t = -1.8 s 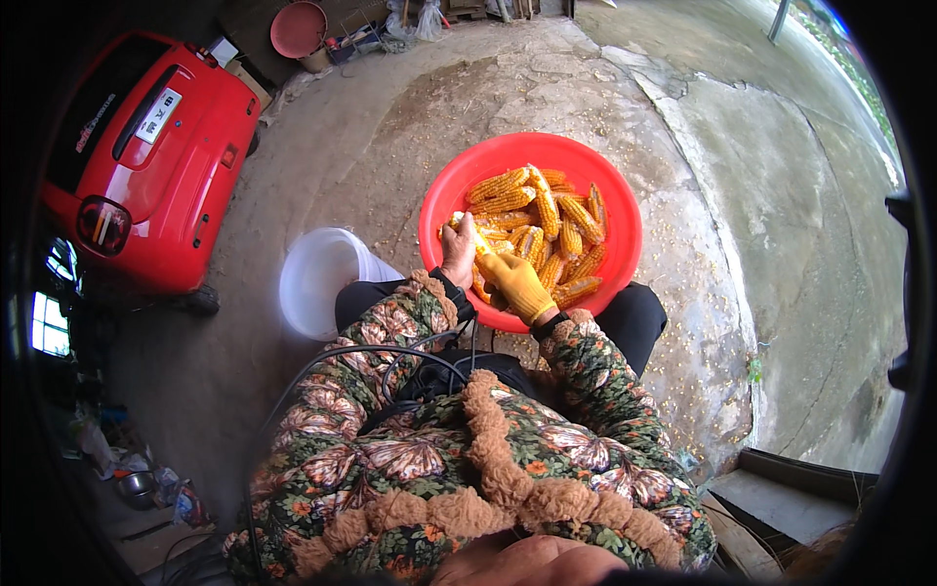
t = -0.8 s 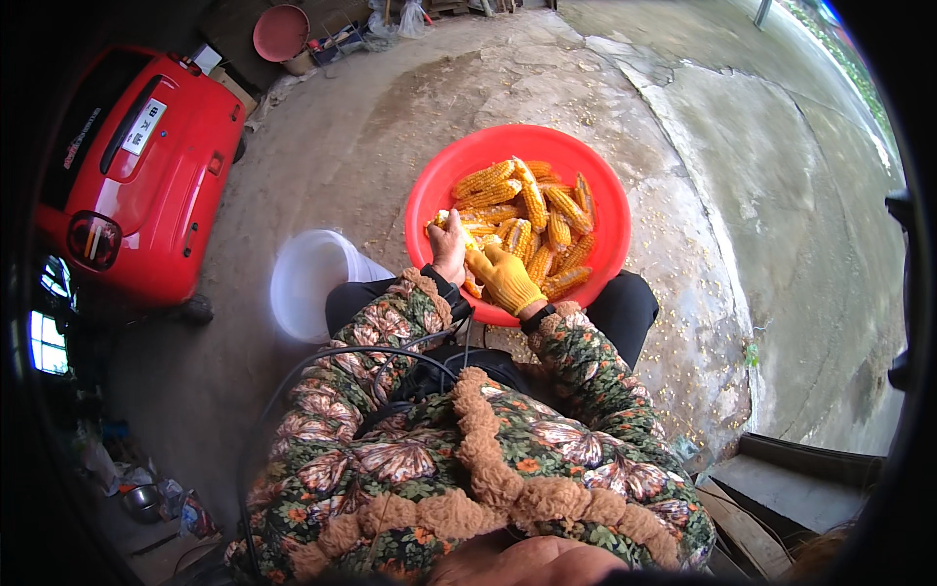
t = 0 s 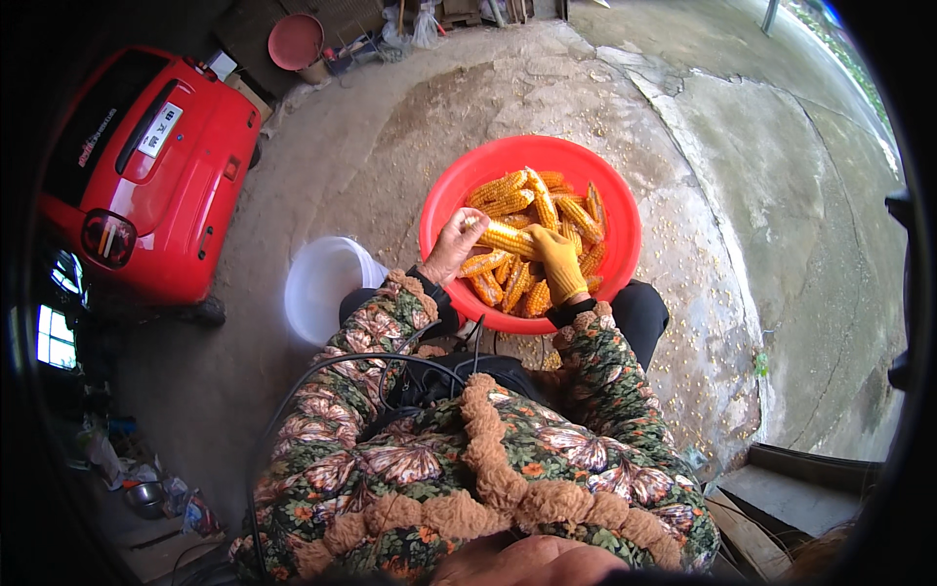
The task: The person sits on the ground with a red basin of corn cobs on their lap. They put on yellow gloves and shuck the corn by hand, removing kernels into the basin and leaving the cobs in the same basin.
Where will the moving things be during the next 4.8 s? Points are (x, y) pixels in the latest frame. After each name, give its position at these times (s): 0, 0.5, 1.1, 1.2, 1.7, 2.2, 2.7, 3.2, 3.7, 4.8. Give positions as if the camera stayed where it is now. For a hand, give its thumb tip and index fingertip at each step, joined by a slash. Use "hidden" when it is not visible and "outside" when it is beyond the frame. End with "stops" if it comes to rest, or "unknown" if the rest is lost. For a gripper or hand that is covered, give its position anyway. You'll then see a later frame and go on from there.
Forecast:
partly shelled corn cob: (505, 237) (518, 254) (518, 257) (518, 258) (516, 265) (510, 271) (519, 251) (523, 233) (525, 244) (517, 253)
left hand: (481, 217)/(489, 219) (506, 246)/(509, 250) (510, 245)/(510, 258) (514, 248)/(513, 261) (517, 250)/(521, 265) (520, 248)/(523, 263) (498, 238)/(507, 247) (494, 235)/(508, 243) (502, 251)/(513, 253) (515, 257)/(522, 264)
right hand: (534, 227)/(525, 238) (547, 225)/(541, 240) (545, 226)/(539, 237) (547, 226)/(541, 239) (543, 229)/(539, 244) (536, 231)/(533, 247) (562, 221)/(551, 238) (536, 229)/(527, 236) (535, 239)/(523, 247) (538, 232)/(527, 239)

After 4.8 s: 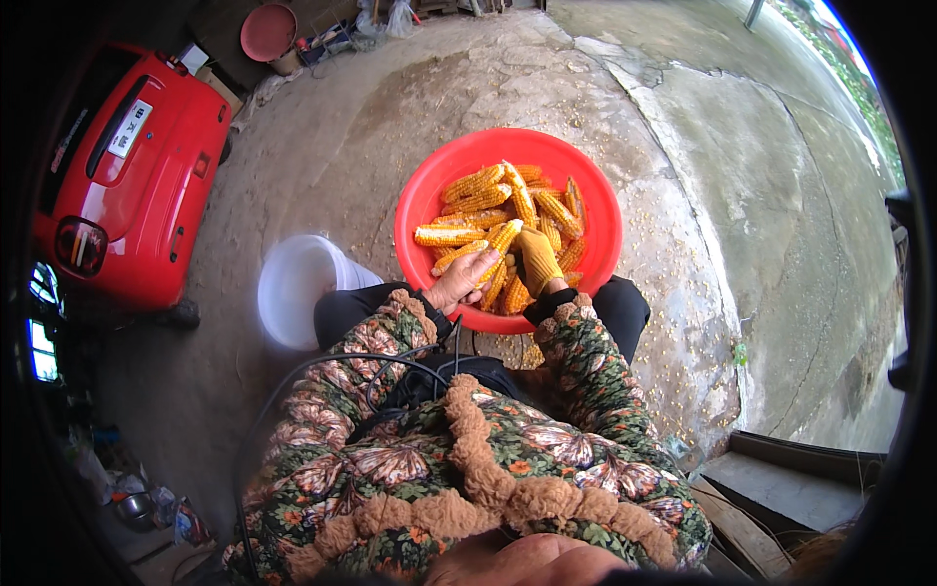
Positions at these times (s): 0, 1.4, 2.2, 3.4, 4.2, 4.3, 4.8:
right hand: (518, 228)/(506, 235) (499, 235)/(493, 238) (512, 223)/(500, 228) (504, 248)/(505, 244) (516, 227)/(508, 238) (516, 229)/(506, 236) (505, 237)/(503, 233)

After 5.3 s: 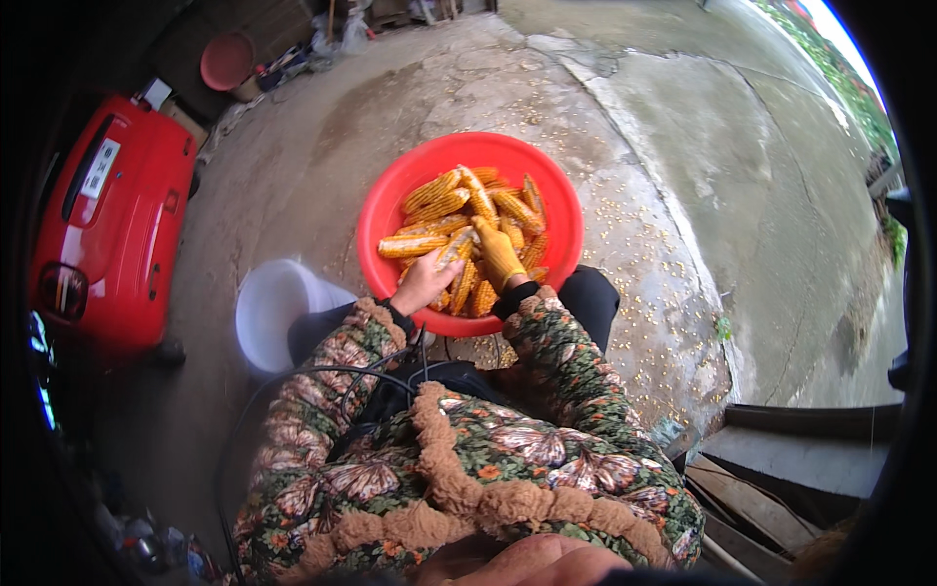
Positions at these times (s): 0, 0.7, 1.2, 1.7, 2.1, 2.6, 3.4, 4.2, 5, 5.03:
left hand: (460, 263)/(458, 251) (460, 268)/(453, 252) (454, 255)/(459, 258) (448, 247)/(460, 256) (450, 245)/(460, 254) (450, 243)/(461, 256) (454, 249)/(460, 256) (452, 250)/(462, 258) (459, 263)/(461, 261) (457, 263)/(461, 265)
right hand: (470, 233)/(468, 235) (464, 226)/(464, 243) (467, 227)/(468, 242) (463, 230)/(463, 248) (456, 231)/(455, 247) (462, 233)/(458, 250) (449, 256)/(454, 262) (464, 228)/(459, 247) (462, 235)/(460, 256) (464, 234)/(462, 257)

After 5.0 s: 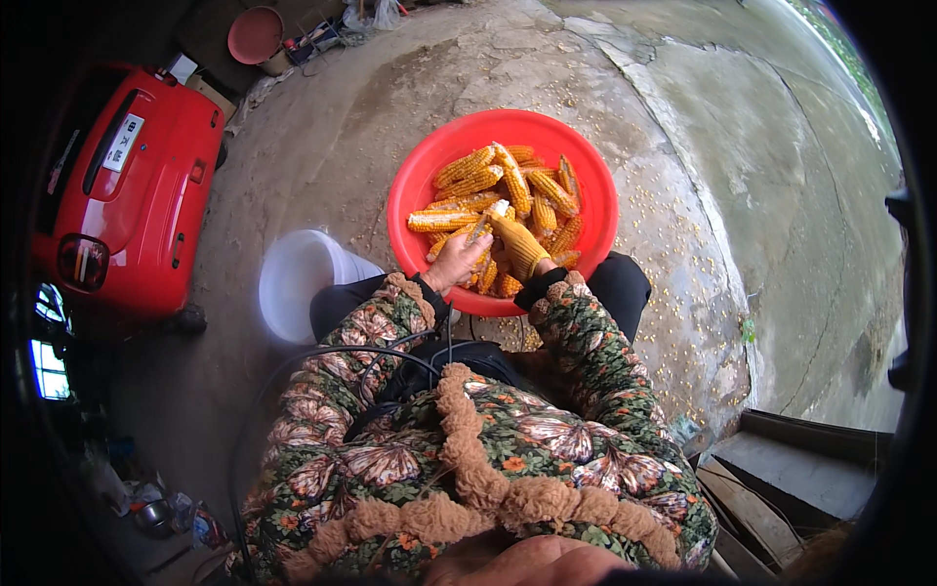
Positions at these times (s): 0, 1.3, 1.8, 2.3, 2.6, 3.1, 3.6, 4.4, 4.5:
left hand: (488, 241)/(492, 244) (489, 230)/(498, 247) (493, 228)/(502, 229) (479, 220)/(502, 225) (474, 221)/(493, 225) (464, 217)/(480, 237) stops
right hand: (497, 212)/(493, 235) (503, 209)/(491, 216) (500, 202)/(490, 212) (495, 205)/(488, 214) (510, 203)/(501, 210) (493, 215)/(486, 226) (488, 230)/(488, 241) (477, 232)/(474, 248) (476, 234)/(475, 249)

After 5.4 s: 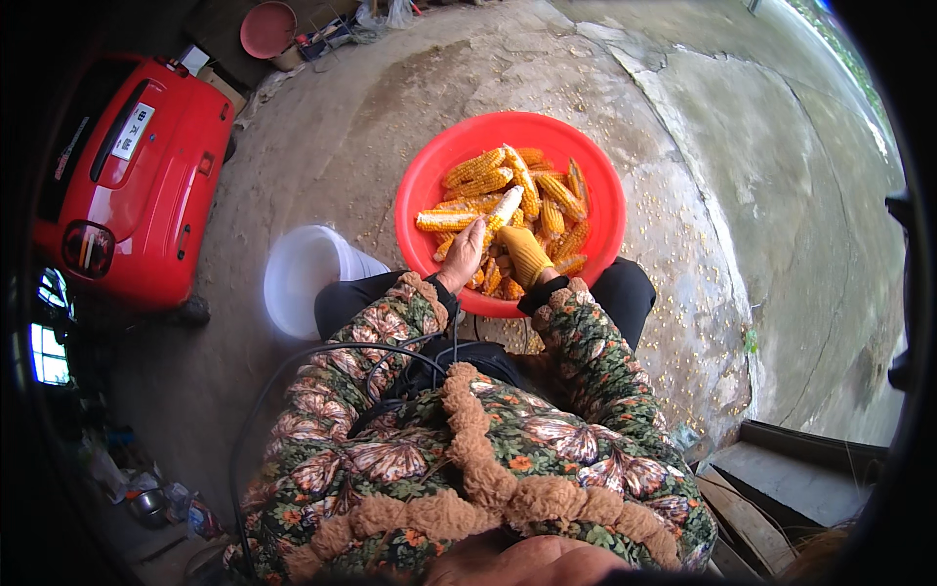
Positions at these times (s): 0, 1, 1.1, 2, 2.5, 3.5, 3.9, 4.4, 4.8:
partly shelled corn cob: (498, 220) (496, 226) (496, 226) (497, 220) (496, 221) (495, 219) (495, 222) (490, 229) (477, 222)
left hand: (479, 223)/(485, 220) (480, 231)/(486, 227) (480, 233)/(484, 227) (480, 233)/(479, 229) (476, 225)/(485, 227) (475, 224)/(489, 231) (475, 219)/(486, 219) (468, 223)/(479, 237) (465, 208)/(476, 216)
right hand: (500, 220)/(494, 240) (503, 227)/(497, 243) (505, 226)/(498, 244) (498, 223)/(495, 245) (492, 227)/(495, 245) (499, 218)/(495, 243) (503, 218)/(495, 235) (512, 220)/(522, 195) (499, 237)/(504, 223)

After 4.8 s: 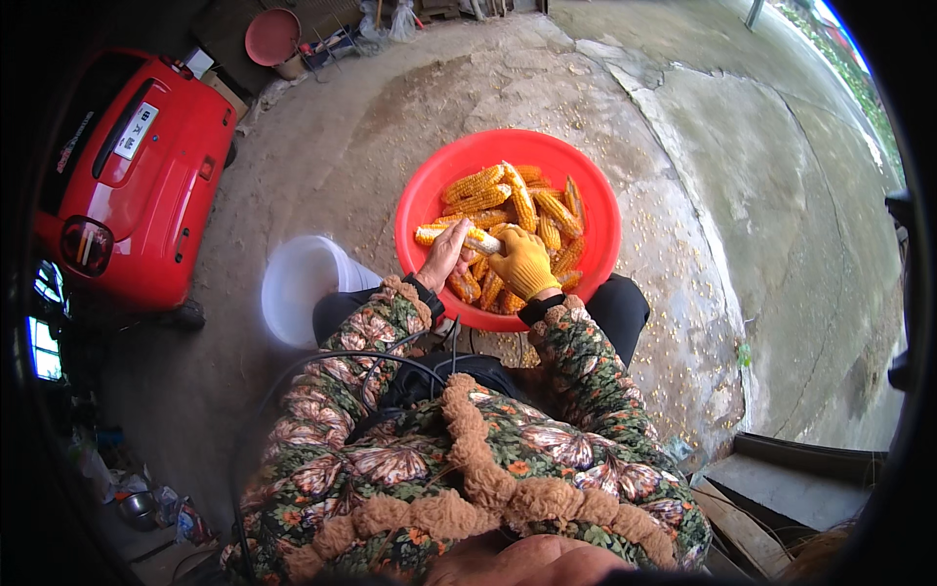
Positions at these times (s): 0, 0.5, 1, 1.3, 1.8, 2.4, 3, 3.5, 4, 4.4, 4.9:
left hand: (464, 223)/(474, 231) (455, 220)/(466, 235) (456, 219)/(468, 243) (461, 227)/(467, 235) (467, 228)/(473, 243) (467, 215)/(470, 237) (464, 225)/(469, 243) (462, 226)/(461, 232) (463, 219)/(466, 236) (464, 216)/(455, 224) (456, 211)/(459, 226)
right hand: (496, 252)/(501, 239) (492, 256)/(492, 232) (492, 260)/(495, 246) (493, 256)/(495, 240) (488, 261)/(499, 249) (487, 256)/(497, 246) (482, 260)/(496, 250) (483, 255)/(496, 242) (481, 253)/(493, 236) (477, 259)/(488, 236) (475, 258)/(487, 239)

